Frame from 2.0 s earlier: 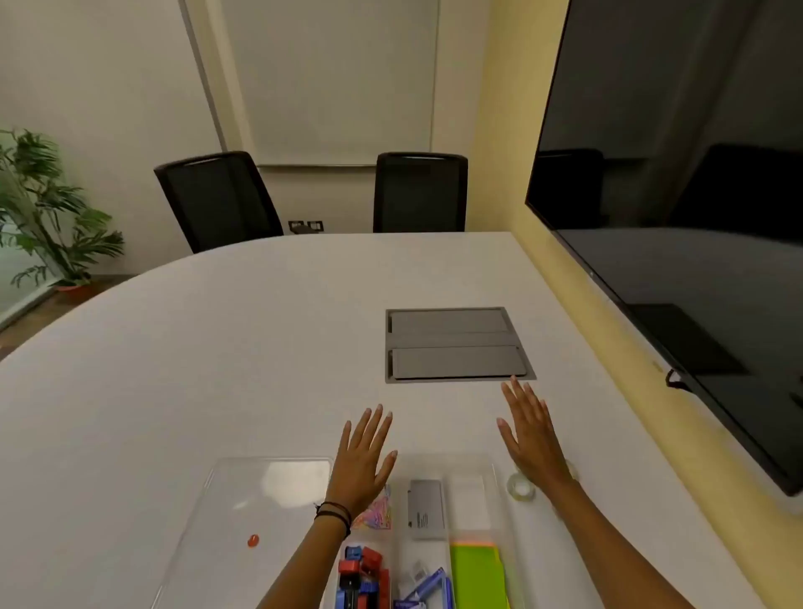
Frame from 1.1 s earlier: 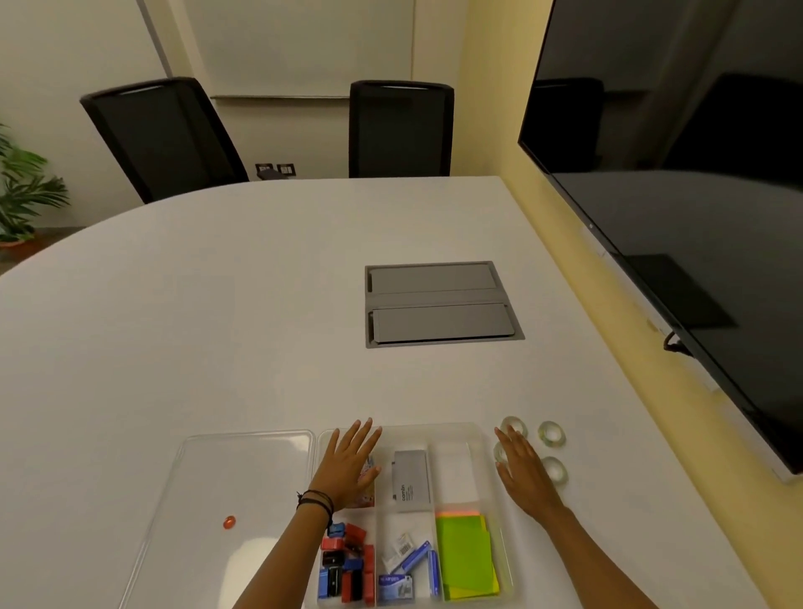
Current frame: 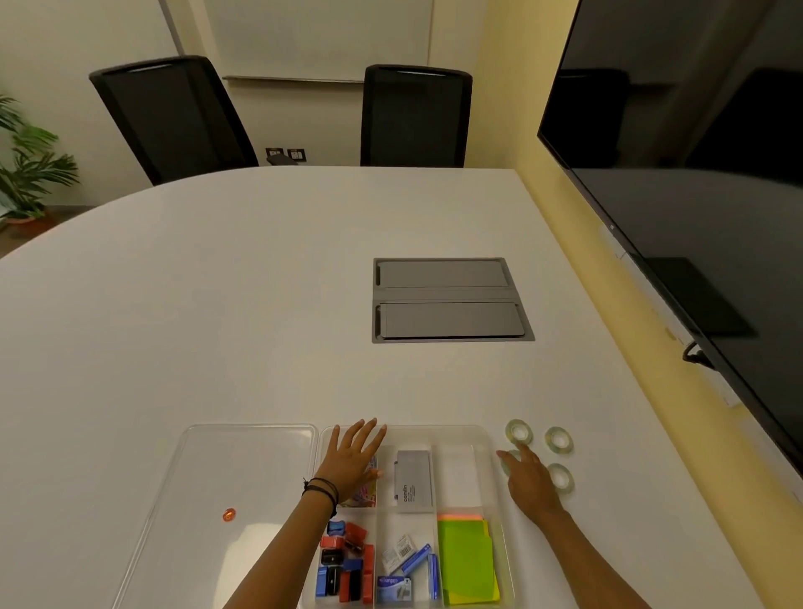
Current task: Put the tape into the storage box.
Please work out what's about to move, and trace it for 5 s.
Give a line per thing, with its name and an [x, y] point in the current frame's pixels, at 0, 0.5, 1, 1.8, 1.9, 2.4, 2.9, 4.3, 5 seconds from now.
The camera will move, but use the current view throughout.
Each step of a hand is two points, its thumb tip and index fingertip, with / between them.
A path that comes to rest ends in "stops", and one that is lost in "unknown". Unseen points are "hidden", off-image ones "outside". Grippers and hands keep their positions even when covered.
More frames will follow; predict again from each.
roll of clear tape: [511, 463] [513, 477] [496, 419] [448, 459] stops
roll of clear tape: [518, 432] [518, 432] [518, 432] [518, 432] [518, 432] [518, 432] [515, 433] [519, 484] [461, 447]
left hand: [382, 501]/[376, 432] [384, 501]/[376, 430] [383, 465]/[374, 411] [384, 458]/[373, 412] [383, 449]/[373, 412] [386, 460]/[381, 419] [384, 455]/[378, 415] [384, 504]/[380, 436] [385, 505]/[375, 438]
right hand: [518, 473]/[500, 449] [528, 486]/[503, 463] [486, 424]/[496, 407] [445, 469]/[443, 448] [451, 469]/[446, 448] [480, 429]/[467, 420] [508, 446]/[511, 418] [522, 501]/[515, 471] [453, 452]/[459, 438]

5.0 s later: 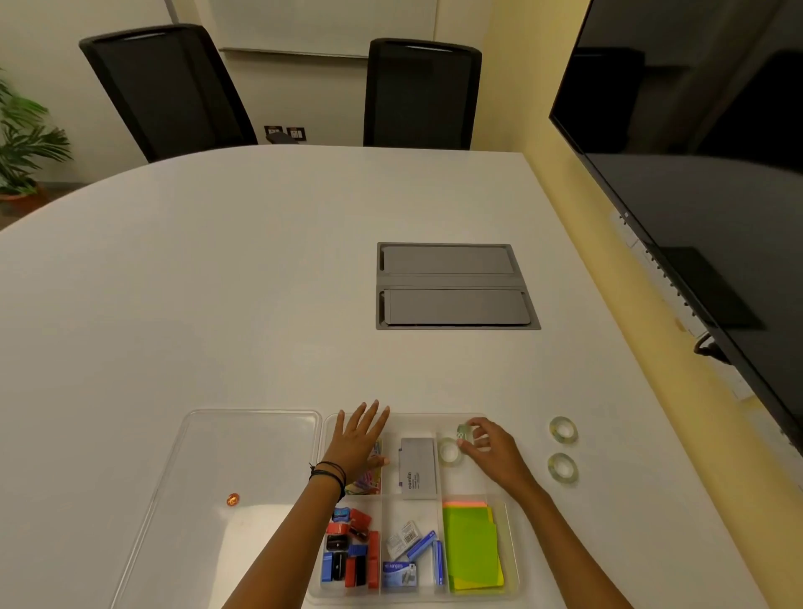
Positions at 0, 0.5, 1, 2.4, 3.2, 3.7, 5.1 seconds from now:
roll of clear tape: [563, 468] [563, 468] [563, 468] [467, 452] [453, 480] stops
roll of clear tape: [563, 429] [563, 429] [563, 429] [563, 429] [563, 429] [563, 429] [482, 435]
left hand: [389, 492]/[379, 425] [394, 482]/[374, 390] [394, 484]/[381, 401] [393, 486]/[378, 406] [394, 483]/[376, 405] [393, 479]/[374, 396] [394, 481]/[374, 394]
right hand: [459, 441]/[465, 427] [477, 452]/[455, 437] [506, 432]/[494, 422] [466, 437]/[461, 435] [449, 479]/[449, 458] [541, 422]/[549, 401] [475, 443]/[478, 423]

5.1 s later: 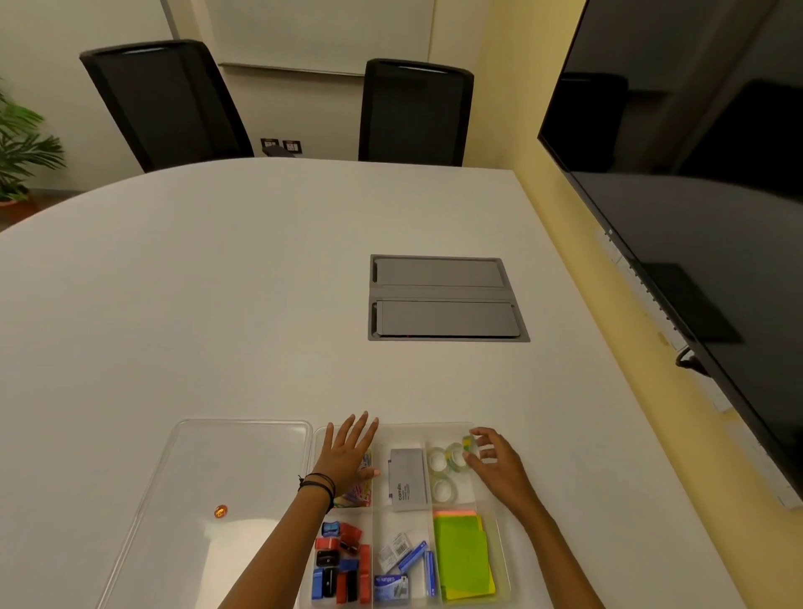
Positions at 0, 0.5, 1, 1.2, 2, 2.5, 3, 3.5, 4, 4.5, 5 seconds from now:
roll of clear tape: [458, 457] [458, 457] [456, 453] [453, 454] [448, 451] [444, 453] stops
roll of clear tape: [472, 445] [457, 483] hidden hidden hidden hidden hidden hidden hidden hidden hidden
right hand: [465, 453]/[468, 433] [451, 487]/[453, 461] [461, 468]/[455, 437] [456, 474]/[449, 443] [435, 465]/[433, 438] [426, 468]/[427, 448] [438, 464]/[437, 438] [452, 463]/[438, 447] stops

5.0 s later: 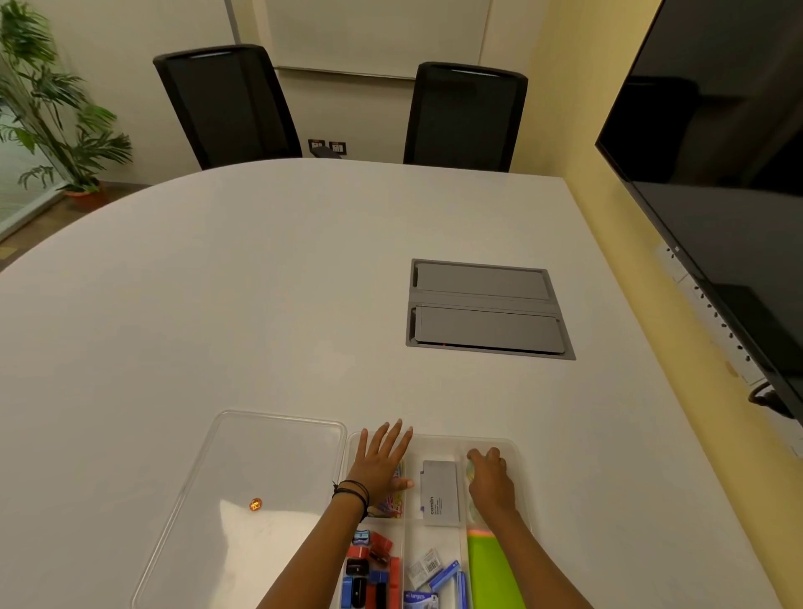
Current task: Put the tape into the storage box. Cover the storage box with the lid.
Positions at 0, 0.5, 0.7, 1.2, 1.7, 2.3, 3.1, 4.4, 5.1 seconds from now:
left hand: [422, 491]/[393, 407] [419, 496]/[396, 409] [418, 486]/[400, 408] [415, 484]/[403, 411] [413, 472]/[398, 412] [413, 468]/[396, 411] [412, 470]/[395, 412] [411, 474]/[410, 422] [252, 539]/[246, 505]
right hand: [484, 481]/[470, 459] [505, 498]/[502, 465] [503, 504]/[498, 480] [497, 499]/[488, 497] [461, 497]/[479, 498] [477, 507]/[485, 492] [473, 476]/[477, 450] [462, 458]/[453, 437] [342, 537]/[323, 524]

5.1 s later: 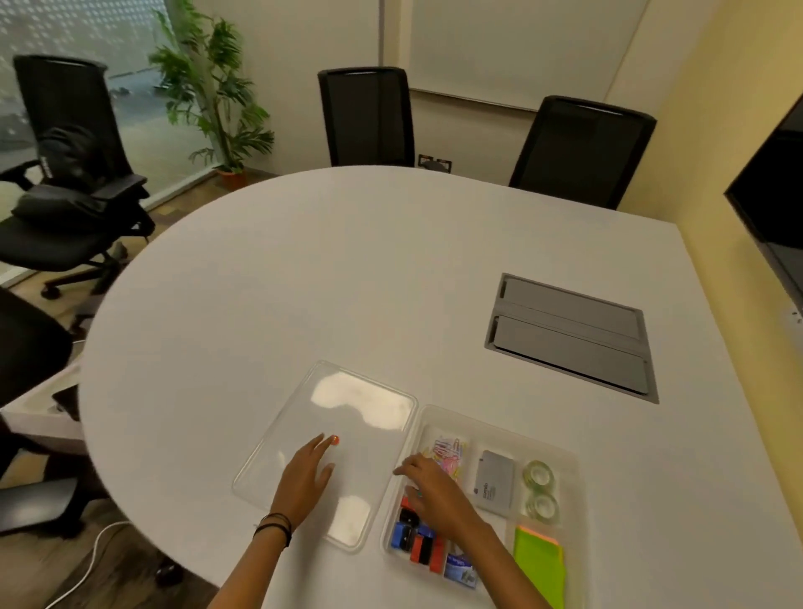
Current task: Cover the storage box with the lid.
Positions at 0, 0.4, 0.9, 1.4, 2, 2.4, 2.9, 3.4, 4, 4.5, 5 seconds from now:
clear plastic lid with red sticker: [334, 441] [334, 441] [334, 441] [335, 451] [333, 439] [327, 413] [368, 408] [475, 449] [500, 490] [487, 497] [486, 497]
left hand: [333, 462]/[332, 435] [268, 495]/[254, 467] [265, 482]/[240, 461] [261, 481]/[241, 484] [244, 464]/[245, 466] [246, 384]/[249, 383] [313, 339]/[304, 331] [407, 332]/[411, 332] [427, 417]/[431, 409] [414, 434]/[412, 432] [416, 429]/[421, 424]
right hand: [408, 481]/[393, 467] [365, 525]/[362, 513] [365, 531]/[369, 528] [367, 535]/[371, 529] [352, 516]/[346, 503] [399, 442]/[387, 434] [510, 419]/[519, 380] [621, 443]/[609, 423] [619, 484]/[618, 478] [589, 485]/[591, 482] [582, 484]/[580, 484]

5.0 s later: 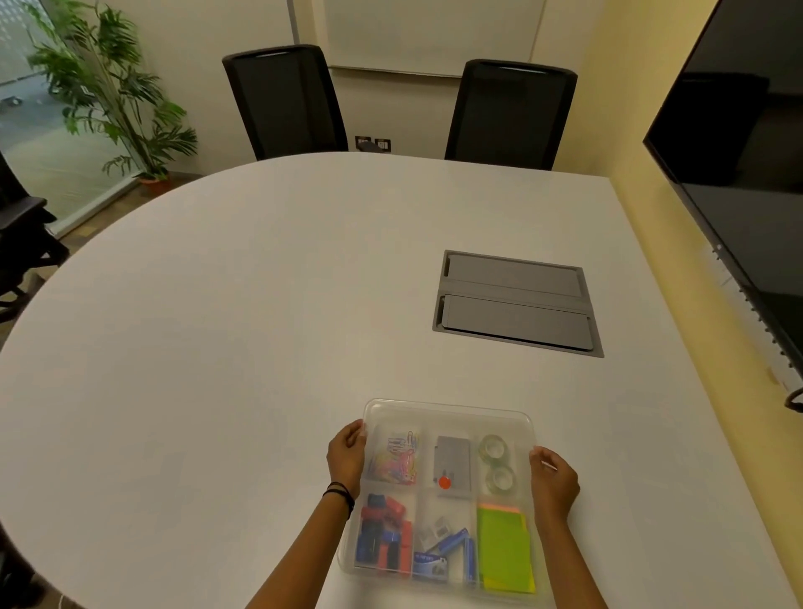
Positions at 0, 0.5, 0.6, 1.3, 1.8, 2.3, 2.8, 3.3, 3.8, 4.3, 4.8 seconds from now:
left hand: [365, 430]/[370, 424] [366, 438]/[367, 426] [363, 443]/[365, 433] [420, 433]/[415, 411] [369, 402]/[373, 413] [369, 399]/[374, 408] [371, 391]/[374, 402] [379, 393]/[383, 407] [378, 391]/[382, 408] [378, 390]/[381, 402] [374, 397]/[372, 399]
right hand: [534, 453]/[533, 453] [540, 461]/[534, 460] [546, 462]/[538, 466] [503, 436]/[508, 419] [536, 433]/[529, 431] [527, 427]/[521, 428] [526, 417]/[525, 430] [526, 415]/[516, 422] [525, 415]/[516, 417] [529, 419]/[522, 427] [525, 440]/[528, 450]

